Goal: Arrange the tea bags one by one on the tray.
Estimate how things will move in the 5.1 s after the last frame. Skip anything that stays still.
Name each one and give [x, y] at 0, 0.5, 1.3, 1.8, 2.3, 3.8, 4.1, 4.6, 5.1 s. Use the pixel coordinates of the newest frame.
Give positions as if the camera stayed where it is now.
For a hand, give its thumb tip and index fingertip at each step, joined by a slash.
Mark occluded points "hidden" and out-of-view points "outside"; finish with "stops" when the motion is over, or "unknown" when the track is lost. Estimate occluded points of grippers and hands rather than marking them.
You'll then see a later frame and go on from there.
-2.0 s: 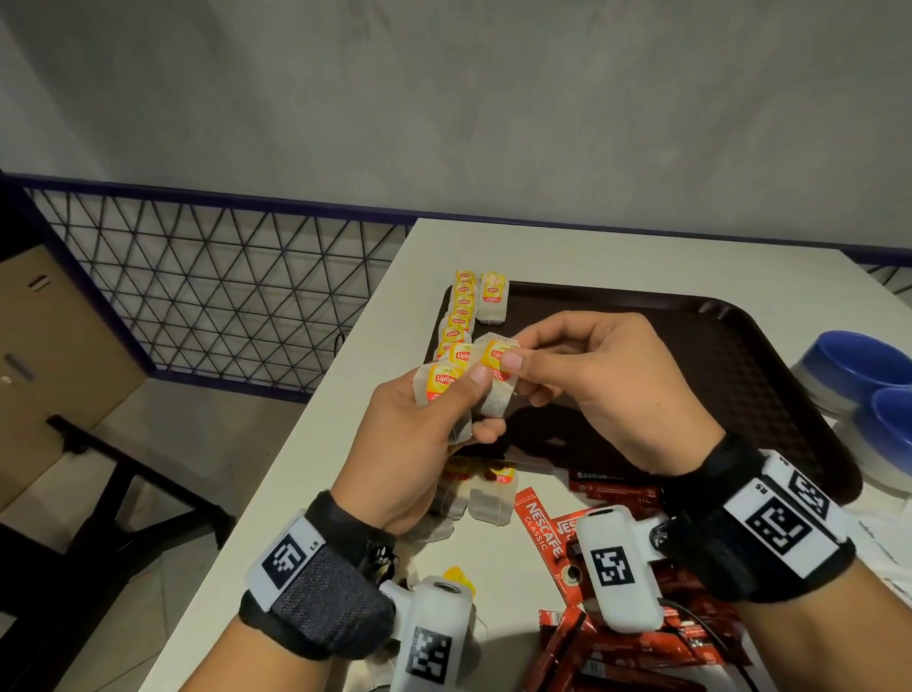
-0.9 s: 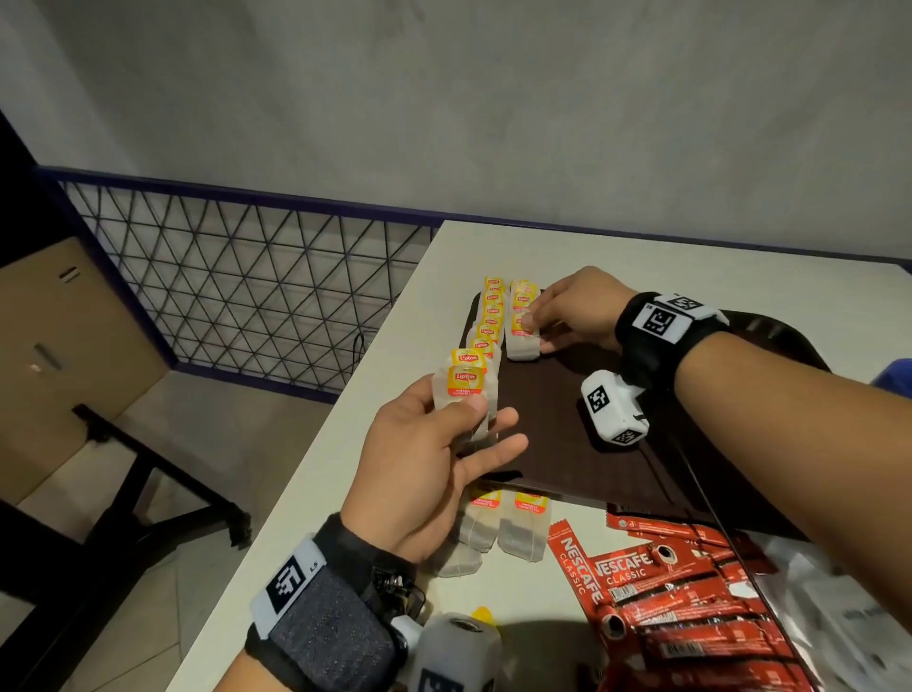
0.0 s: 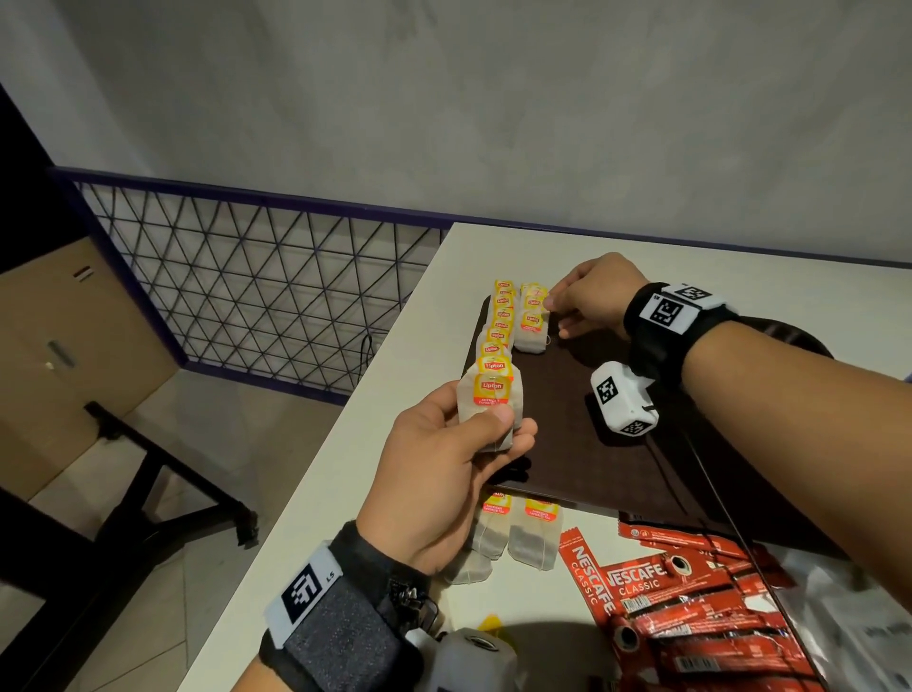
yellow-tagged tea bag: [492, 394] [511, 388] [552, 394] [556, 396] [557, 391] [561, 326] [531, 354] [527, 339] [529, 339]
yellow-tagged tea bag: hidden hidden [517, 411] [522, 412] [501, 395] [496, 390] [491, 386] [488, 385] [486, 380]
left hand: [503, 409]/[506, 388] [516, 413]/[515, 386] [534, 415]/[525, 400] [534, 417]/[528, 402] [509, 400]/[512, 402] [505, 392]/[498, 400] [504, 391]/[497, 395] [501, 389]/[497, 390] [498, 388]/[494, 385]
right hand: [549, 309]/[554, 308] [559, 329]/[556, 339] [587, 370]/[563, 365] [577, 384]/[567, 371] [593, 381]/[579, 360] [567, 317]/[567, 299] [529, 339]/[527, 329] [531, 331]/[534, 321] [547, 349]/[542, 333]

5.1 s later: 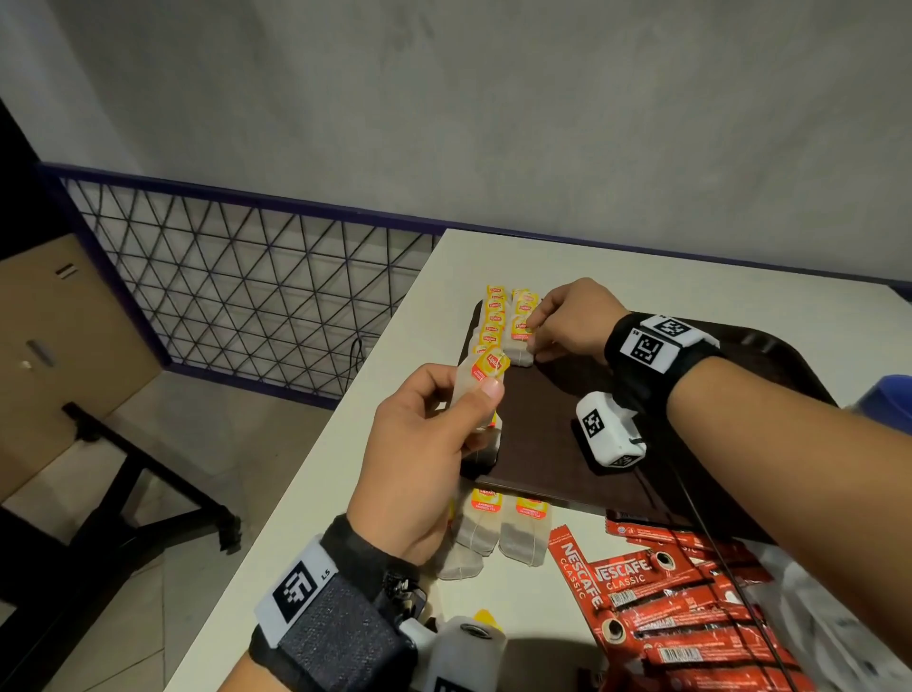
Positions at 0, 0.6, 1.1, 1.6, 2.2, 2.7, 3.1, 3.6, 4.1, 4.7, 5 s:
yellow-tagged tea bag: [480, 380] [495, 387] [540, 413] [542, 417] [550, 422] [550, 423] [547, 408] [544, 326] [520, 360] stops
left hand: [492, 386]/[487, 384] [505, 392]/[497, 384] [525, 405]/[525, 415] [517, 407]/[527, 392] [522, 413]/[540, 403] [531, 419]/[535, 408] [534, 421]/[533, 398] [503, 396]/[492, 382] [507, 409]/[510, 415] [508, 409]/[511, 415] [495, 399]/[498, 406]
right hand: [537, 353]/[533, 337] [542, 325]/[537, 328] [569, 397]/[565, 385] [579, 388]/[567, 372] [573, 400]/[573, 385] [576, 391]/[565, 371] [577, 387]/[569, 378] [562, 311]/[561, 310] [532, 353]/[532, 353] [533, 353]/[538, 350] [561, 343]/[554, 340]

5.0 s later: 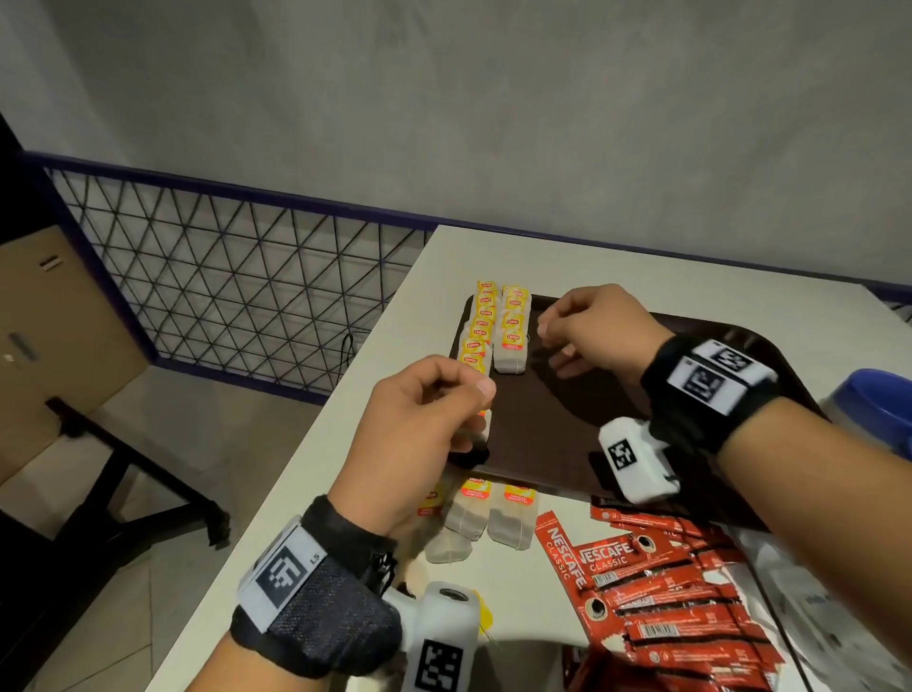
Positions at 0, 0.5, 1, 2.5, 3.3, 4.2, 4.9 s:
yellow-tagged tea bag: [513, 517] [509, 522] [515, 573] [582, 588] [663, 605] [633, 625] [641, 591]
yellow-tagged tea bag: [470, 508] [470, 508] [470, 508] [470, 508] [487, 564] [566, 517] hidden
left hand: [484, 388]/[487, 394] [493, 383]/[490, 387] [485, 362]/[489, 369] [487, 551]/[504, 530] [502, 594]/[521, 567] [616, 565]/[633, 563] [635, 574]/[633, 504]
right hand: [550, 336]/[543, 333] [511, 532]/[510, 522] [529, 541]/[529, 540] [613, 569]/[614, 560] [672, 579]/[679, 555] [700, 618]/[704, 577] [686, 573]/[702, 534]

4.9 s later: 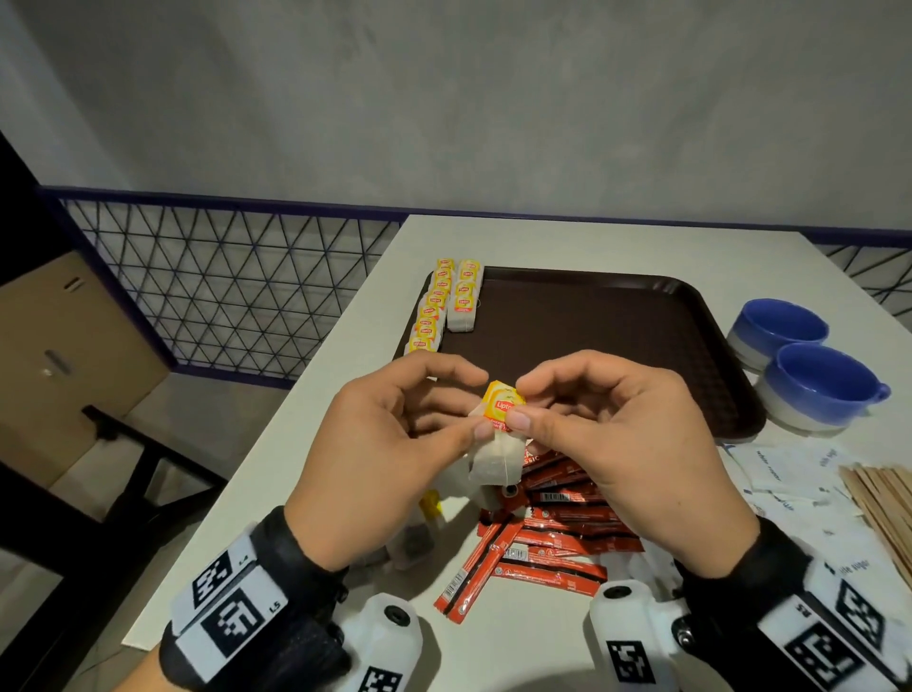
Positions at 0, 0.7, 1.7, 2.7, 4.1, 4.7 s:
yellow-tagged tea bag: [497, 445] [499, 451] [513, 447] [530, 447] [504, 460] [502, 467]
yellow-tagged tea bag: [393, 453] [393, 453] [393, 453] [388, 472] [495, 431] hidden
left hand: [486, 430]/[483, 383] [487, 442]/[499, 387] [396, 379]/[401, 350] [396, 469]/[397, 450] [494, 416]/[506, 396] [489, 425]/[494, 380]
right hand: [515, 422]/[521, 394] [521, 416]/[514, 389] [523, 420]/[526, 415] [546, 424]/[546, 418] [525, 433]/[536, 399] [515, 437]/[515, 407]

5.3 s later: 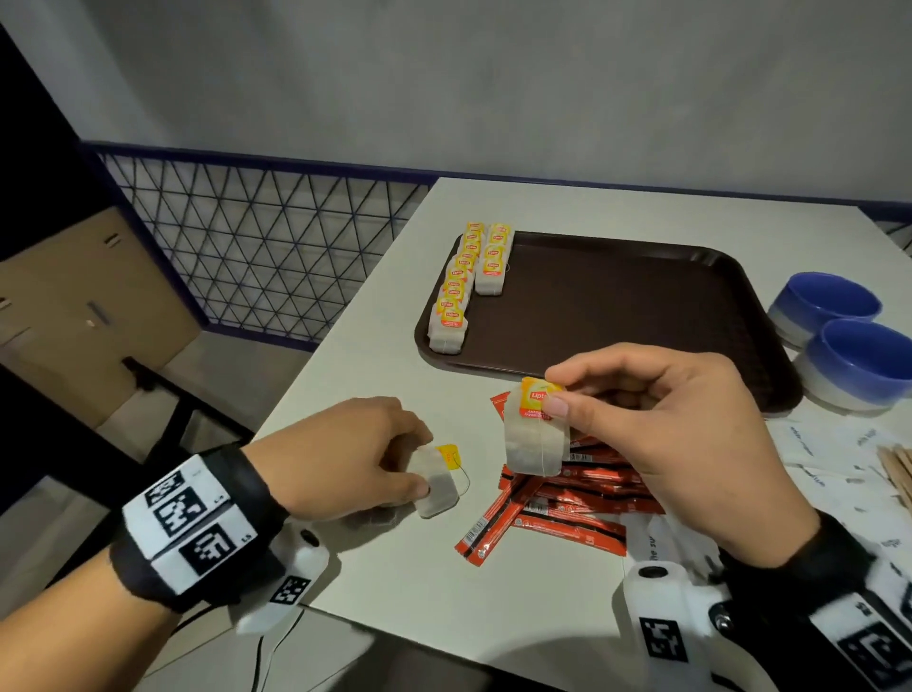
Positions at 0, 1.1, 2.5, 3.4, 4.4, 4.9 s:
yellow-tagged tea bag: [536, 429] [543, 432] [538, 475] [553, 450] [557, 449] [563, 439]
yellow-tagged tea bag: [435, 479] [430, 380] [520, 411] [541, 370] [531, 374] [541, 366]
left hand: [432, 484]/[438, 438] [446, 390]/[453, 354] [517, 382]/[543, 374] [509, 373]/[505, 342] [471, 326]/[481, 302] [476, 342]/[493, 338]
right hand: [552, 406]/[554, 380] [560, 413]/[561, 387] [552, 454]/[556, 426] [574, 430]/[573, 401] [580, 428]/[579, 401] [585, 423]/[585, 397]

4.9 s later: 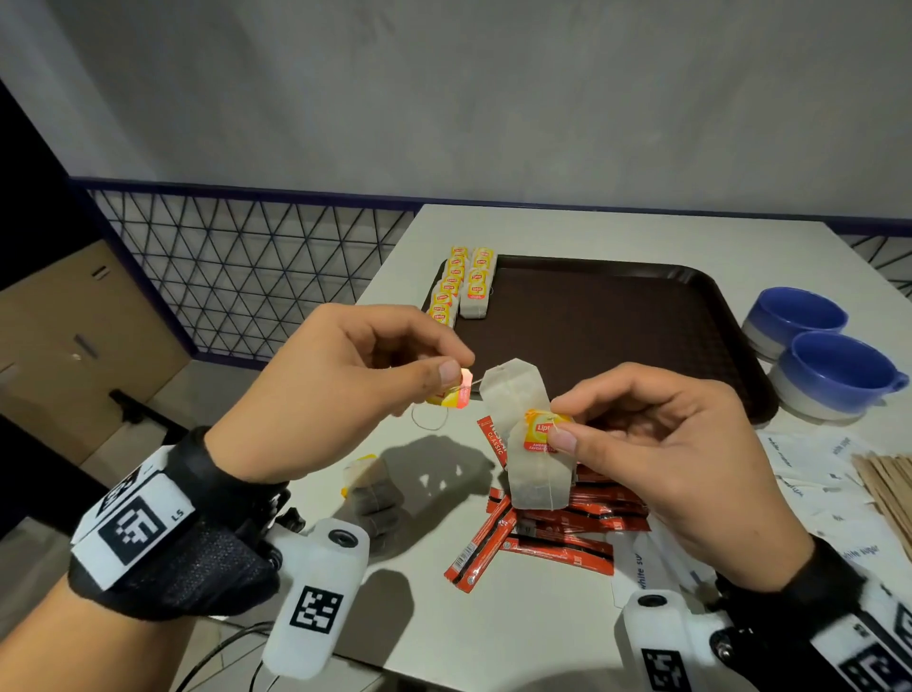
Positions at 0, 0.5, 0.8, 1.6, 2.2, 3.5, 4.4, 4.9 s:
yellow-tagged tea bag: [540, 462] [541, 460] [539, 463] [518, 491] [518, 491] [519, 483] [474, 378] [475, 334]
yellow-tagged tea bag: [513, 394] [518, 390] [513, 394] [495, 376] [508, 410] [513, 409] [434, 363] [408, 339]
left hand: [453, 370]/[470, 366] [454, 392]/[461, 372] [450, 360]/[465, 360] [478, 359]/[488, 338] [460, 369]/[472, 345] [519, 444]/[539, 396] [475, 387]/[491, 366] [436, 354]/[450, 333]
right hand: [561, 446]/[560, 421] [560, 444]/[560, 415] [561, 445]/[558, 418] [534, 478]/[537, 454] [532, 471]/[534, 446] [534, 458]/[541, 423] [497, 352]/[499, 336] [500, 304]/[501, 294]

